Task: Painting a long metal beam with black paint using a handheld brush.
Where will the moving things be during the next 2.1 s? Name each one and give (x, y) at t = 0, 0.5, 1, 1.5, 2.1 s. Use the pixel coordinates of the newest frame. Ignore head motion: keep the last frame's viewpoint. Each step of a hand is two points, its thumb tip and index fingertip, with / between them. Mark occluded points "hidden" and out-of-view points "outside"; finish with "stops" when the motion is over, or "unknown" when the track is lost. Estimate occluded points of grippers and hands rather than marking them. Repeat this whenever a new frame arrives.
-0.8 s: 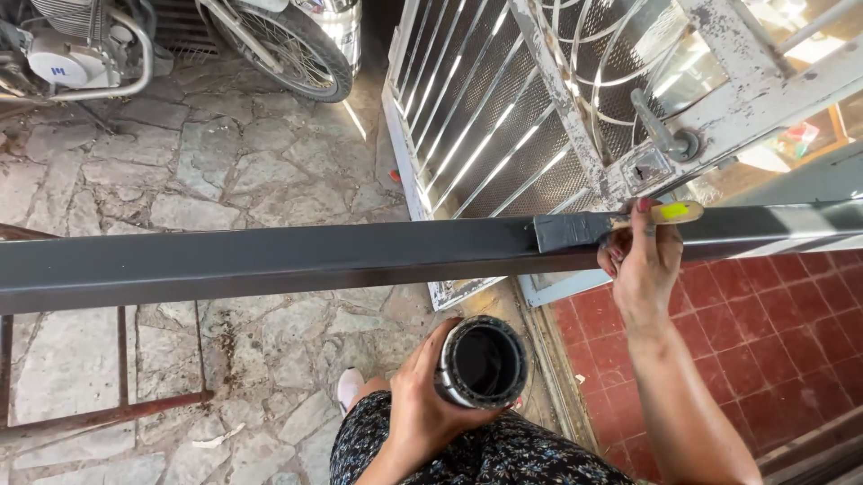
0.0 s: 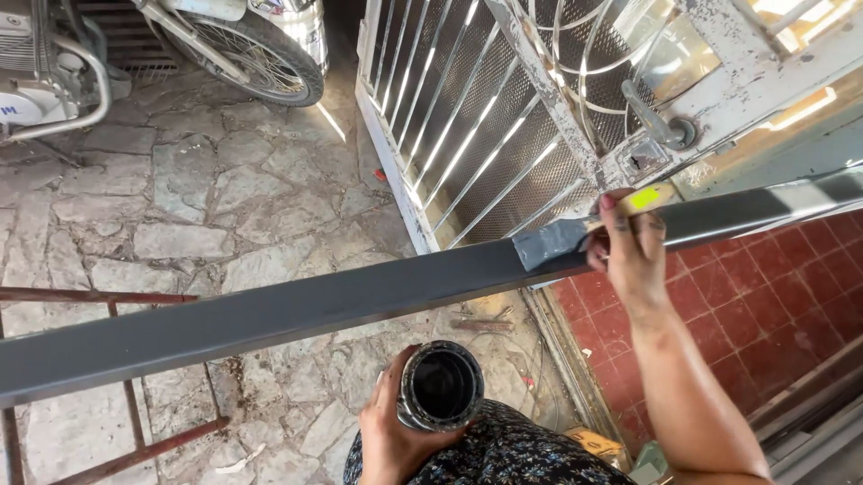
wooden paintbrush with yellow sticker: (595, 224) (668, 213) (638, 220) (556, 265) (734, 276)
open jar of black paint: (441, 385) (427, 378) (413, 376) (407, 375) (402, 391)
left hand: (468, 424)/(404, 348) (448, 423)/(399, 334) (435, 413)/(390, 334) (429, 413)/(380, 333) (427, 430)/(376, 346)
right hand: (606, 204)/(593, 221) (679, 189)/(671, 200) (654, 192)/(633, 203) (567, 251)/(557, 255) (750, 264)/(746, 261)

